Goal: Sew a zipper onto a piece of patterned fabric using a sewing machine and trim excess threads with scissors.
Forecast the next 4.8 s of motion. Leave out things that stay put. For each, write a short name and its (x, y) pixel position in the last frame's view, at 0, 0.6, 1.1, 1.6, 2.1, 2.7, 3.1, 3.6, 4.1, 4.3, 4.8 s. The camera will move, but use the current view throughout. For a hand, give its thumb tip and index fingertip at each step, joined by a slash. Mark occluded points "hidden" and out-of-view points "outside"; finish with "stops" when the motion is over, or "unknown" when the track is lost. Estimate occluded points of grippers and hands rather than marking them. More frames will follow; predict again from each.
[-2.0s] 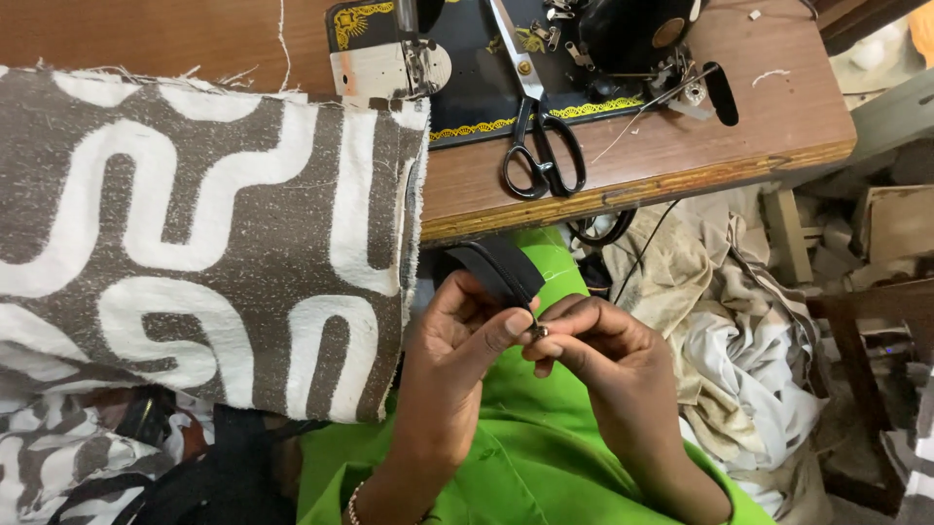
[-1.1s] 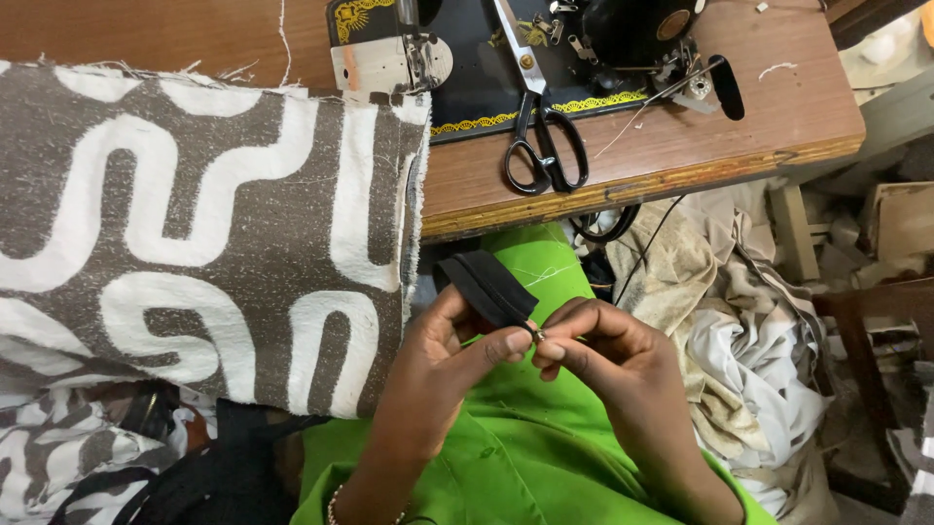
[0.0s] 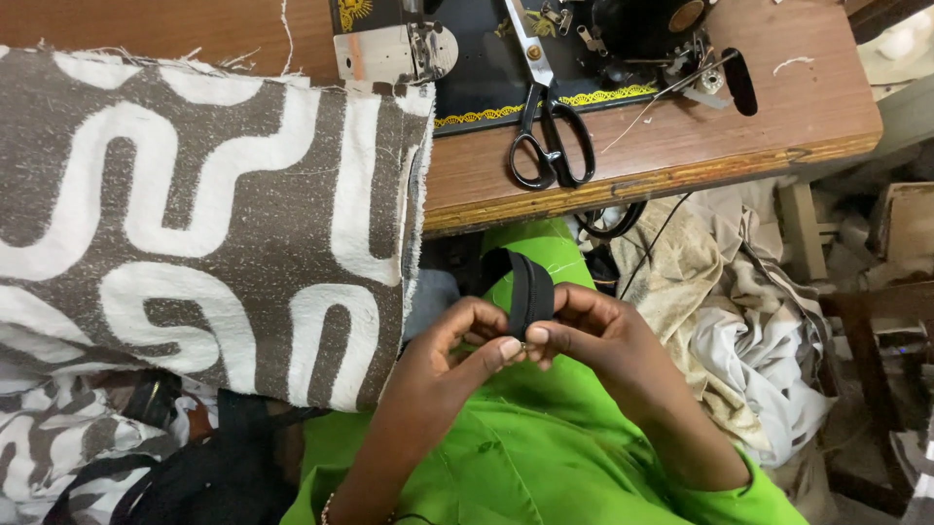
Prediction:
long black zipper tape: (528, 289) (535, 312) (542, 303) (547, 306) (555, 314) (551, 309) (547, 309) (543, 308) (485, 362) (567, 382) (516, 298)
small metal zipper slider: (522, 349) (515, 374) (527, 362) (532, 356) (531, 364) (527, 358) (522, 352) (539, 342) hidden hidden hidden
left hand: (517, 343)/(514, 344) (498, 361)/(493, 356) (511, 355)/(510, 354) (519, 353)/(518, 351) (520, 369)/(519, 360) (524, 356)/(528, 342) (517, 353)/(524, 337) (539, 350)/(531, 349) (462, 286)/(460, 282) (554, 358)/(571, 334) (510, 308)/(506, 312)
right hand: (531, 335)/(529, 329) (547, 365)/(531, 368) (545, 352)/(543, 347) (544, 360)/(545, 357) (538, 361)/(556, 362) (540, 362)/(546, 364) (533, 359)/(544, 366) (543, 360)/(529, 368) (536, 477)/(571, 494) (602, 422)/(619, 426) (521, 144)/(561, 138)

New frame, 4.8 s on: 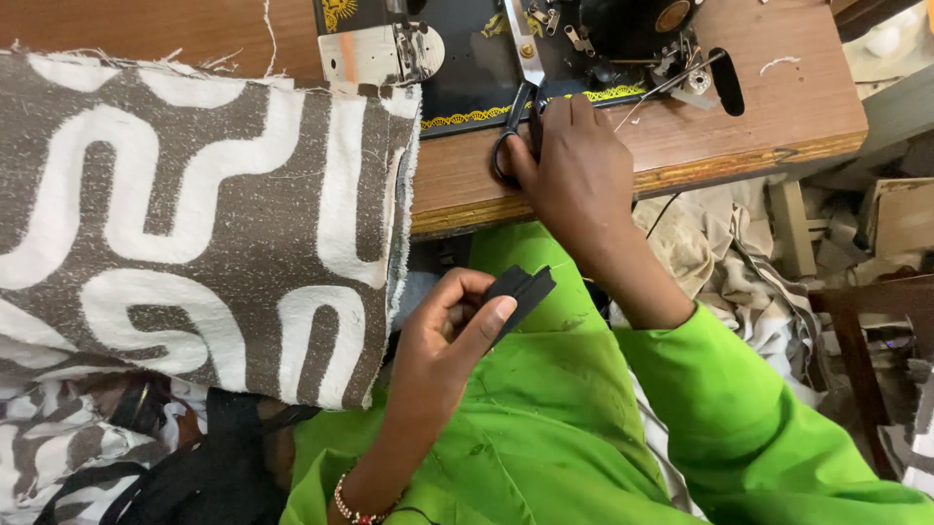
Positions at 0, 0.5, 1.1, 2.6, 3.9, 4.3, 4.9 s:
long black zipper tape: (514, 295) (502, 295) (497, 323) (523, 324) (553, 411) (771, 430) (500, 290)
black-handled scissors: (534, 85) (612, 392) (575, 403) (507, 94) stops
left hand: (507, 304)/(504, 308) (499, 291)/(492, 310) (498, 317)/(477, 339) (508, 331)/(511, 313) (432, 415)/(451, 396) (733, 487)/(846, 502) (555, 421)/(575, 405)
right hand: (516, 140)/(555, 134) (676, 506)/(632, 412) (579, 447)/(600, 460) (594, 103)/(593, 93) unknown

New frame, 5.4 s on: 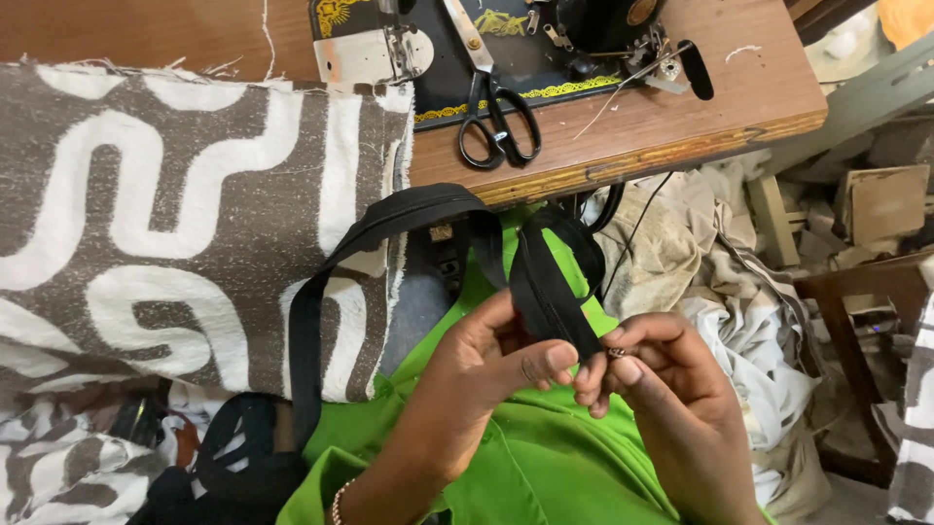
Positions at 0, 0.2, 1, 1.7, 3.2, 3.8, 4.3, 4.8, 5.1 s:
long black zipper tape: (493, 248) (495, 247) (495, 243) (466, 247) (487, 248) (490, 263) (502, 263) (510, 260) (510, 261)
black-handled scissors: (485, 76) (485, 76) (485, 76) (485, 76) (539, 83) stops
small metal zipper slider: (614, 353) hidden hidden hidden hidden hidden (569, 347) (576, 349) hidden
left hand: (569, 351)/(577, 324) (576, 353)/(572, 339) (557, 363)/(566, 325) (498, 327)/(510, 291) (525, 345)/(525, 305) (531, 343)/(525, 298) (536, 351)/(530, 334) (547, 354)/(540, 344) (544, 354)/(533, 346)
right hand: (621, 366)/(608, 350) (613, 363)/(591, 346) (580, 360)/(579, 349) (516, 150)/(525, 147) (565, 131)/(570, 87) (548, 358)/(549, 343) (553, 360)/(555, 351) (557, 360)/(552, 358) (553, 364)/(553, 364)

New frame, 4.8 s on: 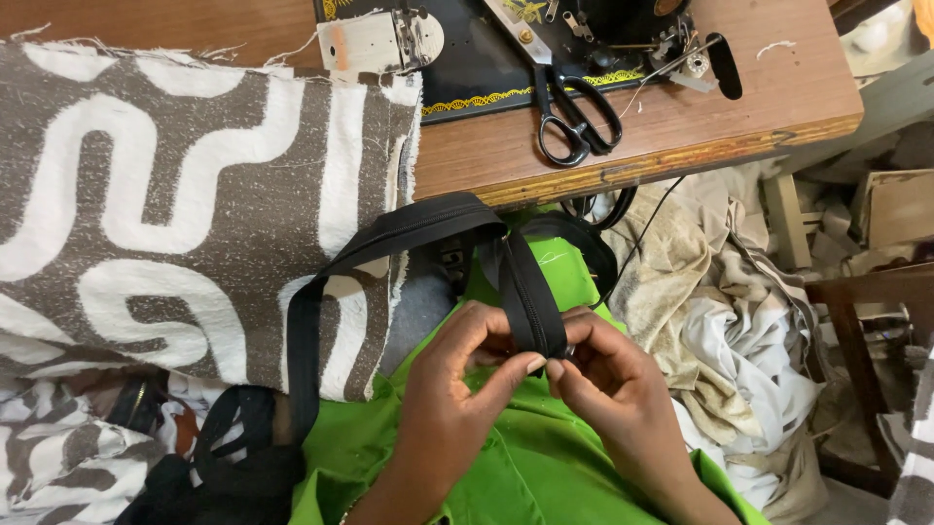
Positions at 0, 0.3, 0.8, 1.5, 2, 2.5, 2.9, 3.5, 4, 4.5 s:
long black zipper tape: (505, 255) (504, 256) (483, 252) (485, 248) (501, 250) (506, 251) (501, 252) (502, 248) (496, 249) (502, 245)
left hand: (539, 354)/(532, 344) (536, 353)/(525, 345) (500, 335)/(496, 313) (502, 326)/(496, 305) (514, 338)/(509, 322) (522, 335)/(509, 329) (513, 329)/(507, 314) (524, 334)/(511, 325) (518, 328)/(511, 311) (519, 325)/(503, 314)
right hand: (549, 360)/(544, 358) (545, 363)/(545, 364) (593, 201)/(559, 195) (530, 328)/(526, 319) (531, 344)/(535, 340) (536, 345)/(537, 340) (537, 341)/(528, 331) (540, 344)/(540, 343) (539, 338)/(534, 330) (539, 338)/(543, 339)

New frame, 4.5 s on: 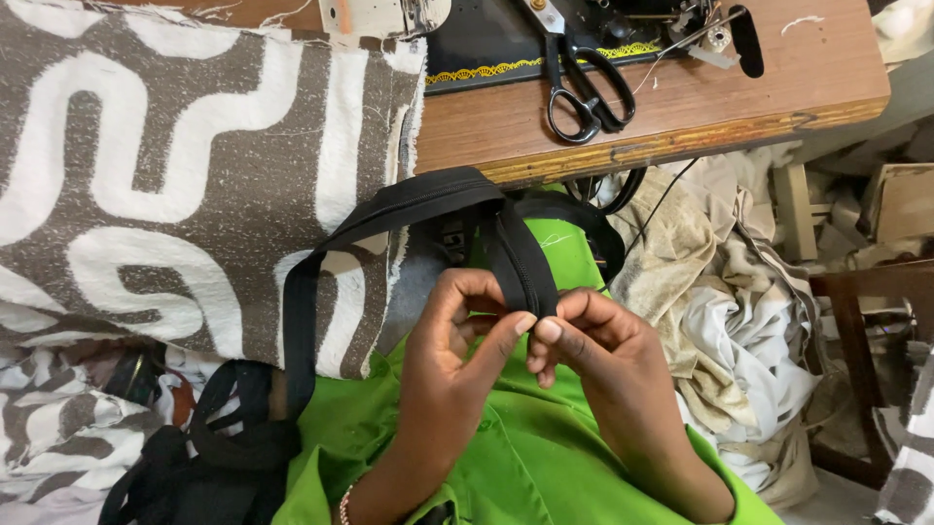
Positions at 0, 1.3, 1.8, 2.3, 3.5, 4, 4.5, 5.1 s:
long black zipper tape: (508, 233) (503, 234) (493, 235) (483, 321) (432, 255) (444, 243) (432, 234) (434, 239)
brown and white patterned fabric: (180, 184) (180, 184) (180, 184) (129, 189) (117, 211) (137, 215) (122, 217) (127, 217)
left hand: (523, 318)/(506, 306) (530, 328)/(515, 306) (598, 442)/(557, 384) (390, 108)/(365, 105) (405, 120)/(405, 66) (428, 187)/(425, 124) (406, 186)/(407, 114) (398, 159)/(394, 91)
right hand: (543, 331)/(547, 333) (553, 323)/(548, 340) (623, 356)/(584, 339) outside (419, 139)/(412, 101) (468, 6)/(445, 30) outside outside

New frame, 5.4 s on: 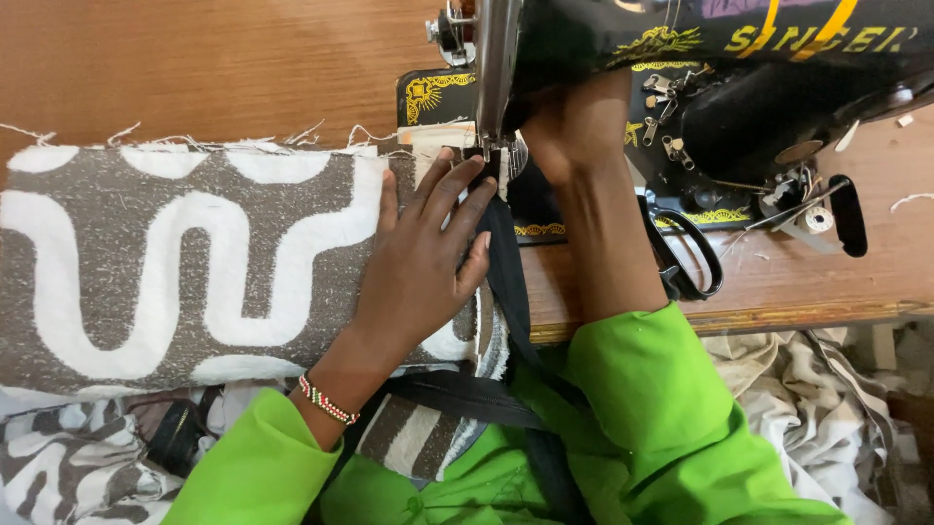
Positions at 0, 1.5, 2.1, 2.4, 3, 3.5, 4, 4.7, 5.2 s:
long black zipper tape: (520, 324) (543, 338) (530, 319) (533, 325) (530, 312) (577, 337) (573, 332) (520, 293) (509, 280)
brown and white patterned fabric: (241, 280) (245, 293) (246, 274) (254, 276) (254, 296) (251, 309) (271, 288) (267, 277) (262, 271)
left hand: (486, 238)/(496, 184) (499, 226)/(507, 192) (494, 229)/(503, 206) (501, 230)/(506, 210) (490, 225)/(502, 203) (520, 270)/(530, 265) (523, 299)/(517, 293) (499, 274)/(526, 229) (479, 268)/(504, 218)
right hand: (586, 23)/(535, 3) (868, 144)/(843, 166) (869, 163)/(926, 166) (869, 145)/(837, 180) (520, 316)/(518, 287) (560, 281)/(549, 288) (540, 301)/(538, 277) (522, 328)/(516, 295) (520, 335)/(516, 277)

